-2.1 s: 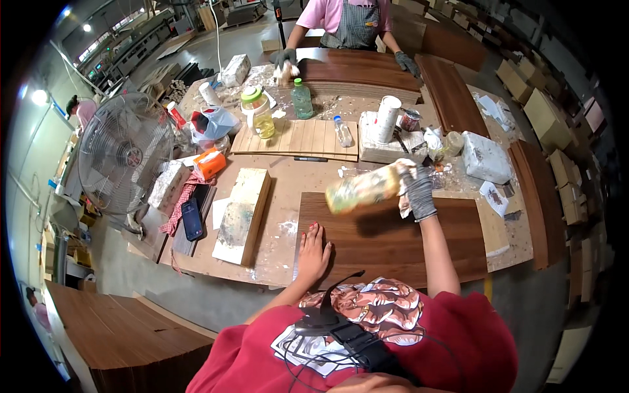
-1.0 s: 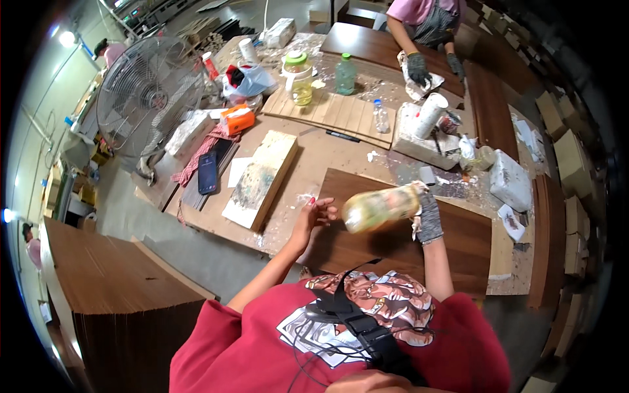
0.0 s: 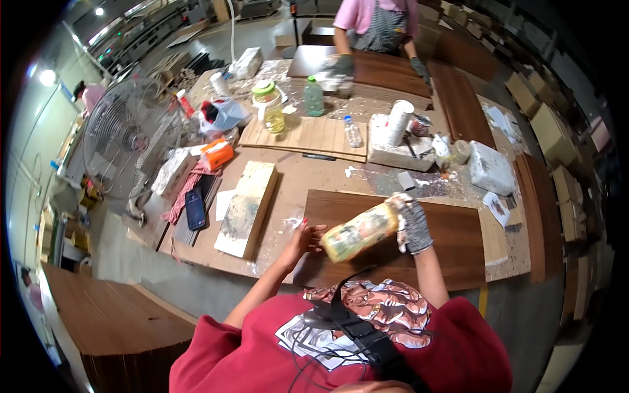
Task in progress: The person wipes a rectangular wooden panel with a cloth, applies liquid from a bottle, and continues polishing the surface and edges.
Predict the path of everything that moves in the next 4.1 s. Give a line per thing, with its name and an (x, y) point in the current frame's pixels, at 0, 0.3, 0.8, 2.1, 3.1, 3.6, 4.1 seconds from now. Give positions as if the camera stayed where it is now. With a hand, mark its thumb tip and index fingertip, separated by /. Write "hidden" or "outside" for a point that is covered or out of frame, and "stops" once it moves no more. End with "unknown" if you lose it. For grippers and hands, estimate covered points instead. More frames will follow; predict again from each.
plastic bottle of amber liquid with yellow cap: (360, 233) (410, 197) (377, 209) (369, 155) stops
stained white cloth: (400, 216) (412, 229) (403, 184) (374, 131) (417, 191) (421, 204) (422, 203)
left hand: (302, 222)/(325, 228) (316, 217)/(341, 228) (336, 243)/(340, 235) (338, 252)/(338, 233) (330, 266)/(321, 234) (327, 285)/(303, 245) (340, 259)/(329, 236)
right hand: (390, 213)/(391, 200) (414, 197)/(404, 196) (396, 182)/(395, 170) (372, 137)/(373, 126) (402, 181)/(399, 175) (411, 203)/(416, 195) (416, 201)/(420, 194)

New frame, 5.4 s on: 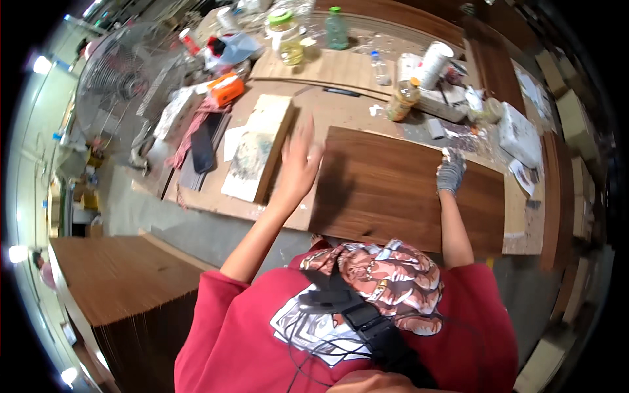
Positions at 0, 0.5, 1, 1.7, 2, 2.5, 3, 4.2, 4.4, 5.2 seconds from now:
stained white cloth: (451, 160) (455, 162) (357, 138) (353, 168) (350, 167) (351, 166) (347, 140) (323, 233) (356, 204) (435, 166)
left hand: (327, 153)/(315, 118) (330, 233)/(318, 184) (337, 237)/(318, 182) (278, 165)/(266, 145) (211, 155)/(191, 142) (309, 212)/(302, 225) (315, 230)/(318, 241) (303, 228)/(295, 235) (302, 226)/(293, 234) (303, 227)/(302, 229)
right hand: (445, 155)/(448, 148) (446, 155)/(456, 149) (338, 145)/(343, 127) (341, 181)/(340, 161) (339, 180)/(336, 160) (341, 180)/(337, 161) (330, 151)/(335, 132) (326, 226)/(322, 218) (370, 196)/(363, 187) (422, 166)/(432, 149)

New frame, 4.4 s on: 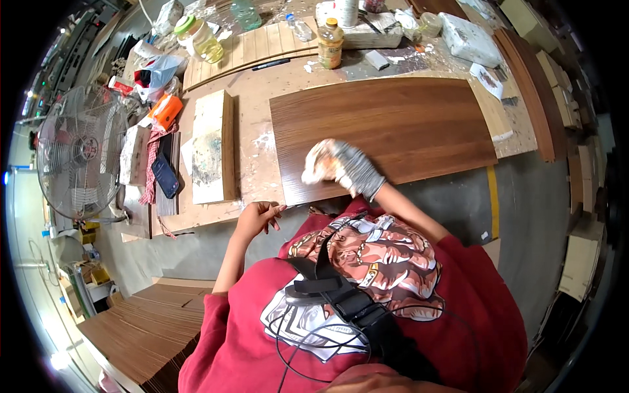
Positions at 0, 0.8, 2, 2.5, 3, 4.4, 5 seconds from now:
stained white cloth: (324, 162) (392, 96) (298, 98) (297, 183) (446, 160) (464, 93) (469, 102)
left hand: (281, 207)/(278, 218) (284, 208)/(284, 210) (288, 208)/(295, 211) (283, 209)/(279, 218) (321, 158)/(319, 138) (325, 161)/(323, 141) (308, 162)/(285, 146)
right hand: (333, 149)/(325, 143) (378, 100)/(381, 81) (282, 109)/(283, 92) (291, 202)/(279, 187) (433, 153)/(439, 143) (456, 81)/(459, 81) (463, 92)/(469, 90)

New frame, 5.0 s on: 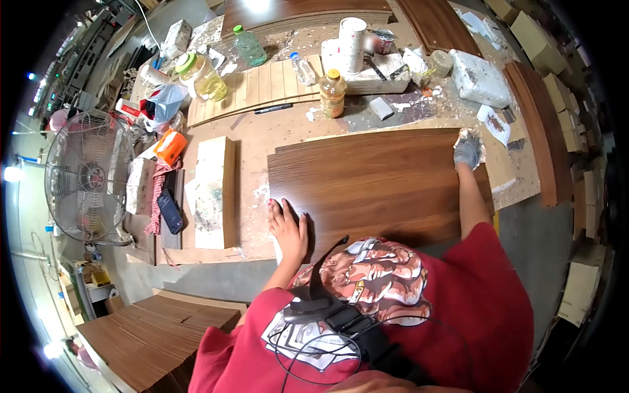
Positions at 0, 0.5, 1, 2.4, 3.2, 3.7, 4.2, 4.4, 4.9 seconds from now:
stained white cloth: (469, 145) (340, 146) (287, 232) (460, 148) (279, 192) (457, 207) (477, 210) (493, 210) (445, 140)
left hand: (303, 216)/(281, 200) (287, 281)/(270, 253) (276, 265)/(271, 253) (109, 318)/(95, 284) (289, 267)/(261, 228) (301, 229)/(289, 197) (314, 217)/(306, 194) (311, 218)/(307, 193) (107, 318)/(87, 282)
right hand: (463, 135)/(469, 132) (326, 148)/(334, 129) (281, 251)/(266, 235) (449, 140)/(456, 131) (271, 209)/(263, 193) (450, 202)/(453, 191) (468, 203)/(469, 195) (485, 192)/(484, 191) (430, 134)/(438, 123)

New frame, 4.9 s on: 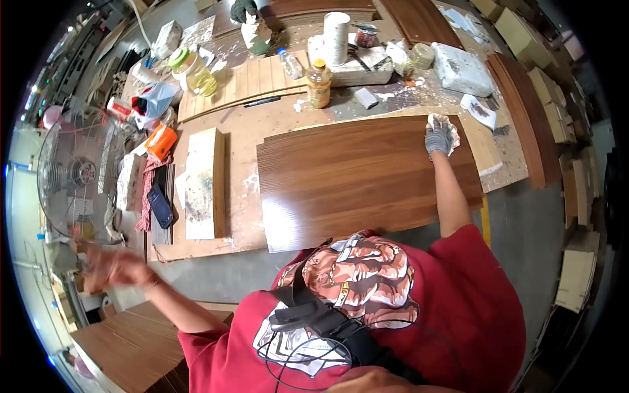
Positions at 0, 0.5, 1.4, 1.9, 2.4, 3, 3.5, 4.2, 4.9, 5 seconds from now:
stained white cloth: (442, 132) (407, 128) (409, 130) (404, 131) (404, 128) (395, 130) (302, 152) (346, 194) (474, 198) (472, 197)
left hand: (93, 291)/(76, 251) (311, 204)/(301, 180) (193, 252)/(250, 208) (291, 245)/(282, 179) (285, 190)/(269, 156) (316, 227)/(276, 188) (301, 236)/(267, 189) (283, 235)/(265, 191) (307, 197)/(298, 174) (306, 197)/(297, 175)
right hand: (427, 126)/(436, 115) (393, 125)/(397, 111) (387, 125)/(394, 112) (385, 126)/(393, 112) (387, 127)/(393, 113) (375, 128)/(384, 113) (292, 164)/(285, 147) (333, 208)/(328, 191) (463, 192)/(472, 184) (462, 190)/(470, 181)

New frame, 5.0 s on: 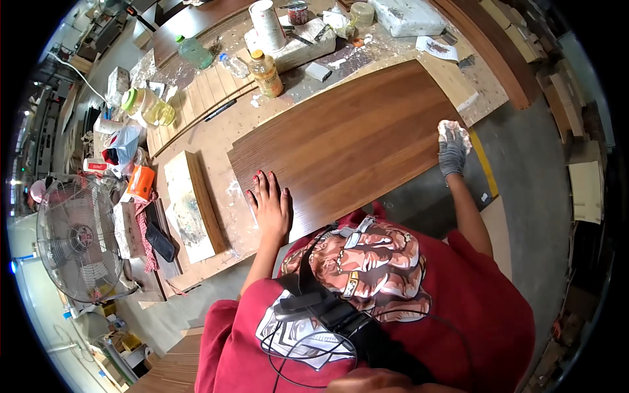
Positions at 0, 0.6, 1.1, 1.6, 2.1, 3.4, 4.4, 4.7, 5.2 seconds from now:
stained white cloth: (454, 138) (427, 83) (424, 81) (410, 78) (415, 85) (409, 83) (410, 84) (412, 85) (378, 90)
rectangular dark wooden panel: (349, 152) (338, 158) (336, 155) (320, 160) stops
left hand: (284, 190)/(269, 172) (285, 191)/(273, 174) (289, 187)/(277, 169) (179, 218)/(177, 207) (147, 249)/(164, 211) (239, 196)/(246, 184) (131, 316)/(125, 193) (194, 191)/(219, 142) (301, 239)/(251, 204)
right hand: (442, 134)/(448, 122) (413, 79)/(420, 68) (409, 75)/(414, 67) (396, 73)/(402, 63) (400, 79)/(406, 69) (395, 78)/(400, 69) (394, 78)/(399, 69) (396, 80)/(401, 71) (358, 91)/(367, 76)

